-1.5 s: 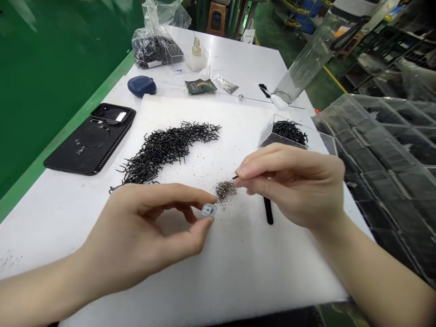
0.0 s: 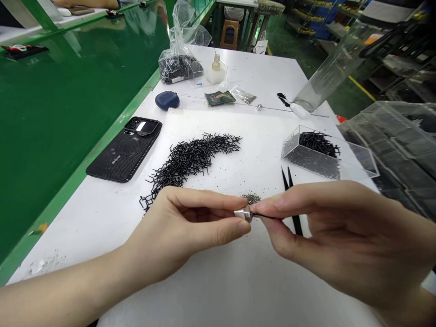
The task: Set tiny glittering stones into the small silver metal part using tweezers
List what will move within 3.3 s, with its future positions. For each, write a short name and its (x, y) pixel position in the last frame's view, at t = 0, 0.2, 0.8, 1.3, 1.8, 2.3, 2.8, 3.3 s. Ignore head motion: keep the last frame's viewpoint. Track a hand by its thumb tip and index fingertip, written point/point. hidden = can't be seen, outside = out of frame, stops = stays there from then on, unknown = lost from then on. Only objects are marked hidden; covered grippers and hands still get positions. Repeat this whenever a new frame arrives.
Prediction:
small silver metal part: (244, 213) (243, 212) (245, 218) (248, 228) (248, 230) (249, 228) (248, 228) (247, 221)
thin black plastic piece: (261, 216) (260, 215) (261, 222) (264, 230) (264, 231) (265, 230) (264, 231) (266, 225)
left hand: (255, 238)/(253, 208) (256, 237)/(251, 207) (260, 242)/(253, 210) (266, 264)/(249, 221) (269, 263)/(249, 222) (270, 264)/(250, 221) (269, 266)/(251, 221) (266, 257)/(251, 217)
right hand: (264, 213)/(272, 213) (262, 213)/(270, 213) (266, 214)/(271, 220) (268, 224)/(277, 238) (267, 225)/(277, 243) (265, 224)/(273, 241) (264, 225)/(272, 239) (266, 220)/(282, 225)

